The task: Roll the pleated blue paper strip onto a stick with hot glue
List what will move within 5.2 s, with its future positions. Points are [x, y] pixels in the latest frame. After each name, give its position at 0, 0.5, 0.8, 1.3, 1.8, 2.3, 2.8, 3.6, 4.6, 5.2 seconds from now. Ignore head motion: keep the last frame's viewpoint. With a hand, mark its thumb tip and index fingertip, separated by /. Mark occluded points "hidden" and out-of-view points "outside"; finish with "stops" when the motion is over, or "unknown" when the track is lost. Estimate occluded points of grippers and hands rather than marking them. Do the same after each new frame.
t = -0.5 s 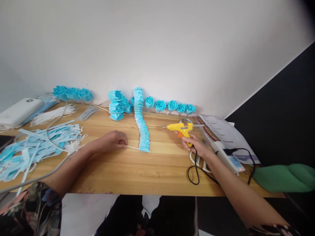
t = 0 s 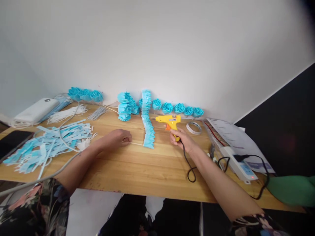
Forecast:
yellow hot glue gun: [170, 121] [219, 139] [227, 150] [211, 144] [201, 130] [174, 129] [169, 137] [166, 139] [169, 137] [166, 138]
right hand: [170, 130]/[165, 129] [214, 146]/[207, 142] [221, 157]/[213, 151] [206, 150]/[202, 146] [197, 139]/[192, 137] [175, 136]/[170, 137] [172, 145]/[170, 148] [169, 148]/[168, 147] [171, 145]/[169, 143] [171, 145]/[169, 145]

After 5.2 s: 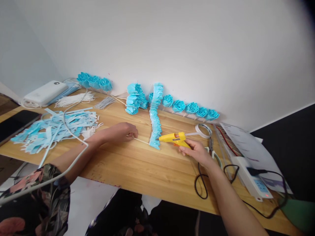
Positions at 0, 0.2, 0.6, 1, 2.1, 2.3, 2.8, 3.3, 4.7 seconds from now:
right hand: [179, 147]/[177, 146] [181, 146]/[177, 144] [179, 147]/[176, 147] [181, 145]/[177, 145] [184, 143]/[181, 145] [182, 143]/[179, 144] [178, 146]/[176, 145] [180, 143]/[179, 143] [179, 144]/[176, 137]

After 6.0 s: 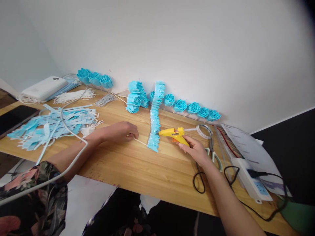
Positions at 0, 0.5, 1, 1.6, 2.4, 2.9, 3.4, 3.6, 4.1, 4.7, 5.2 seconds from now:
yellow hot glue gun: [174, 133] [177, 130] [174, 132] [174, 132] [173, 132] [179, 126] [175, 124] [174, 125] [172, 126] [173, 125] [174, 124]
right hand: [178, 144]/[177, 137] [180, 140]/[178, 134] [179, 142]/[176, 135] [177, 142]/[175, 136] [177, 142]/[177, 134] [183, 136]/[180, 130] [179, 133]/[176, 128] stops

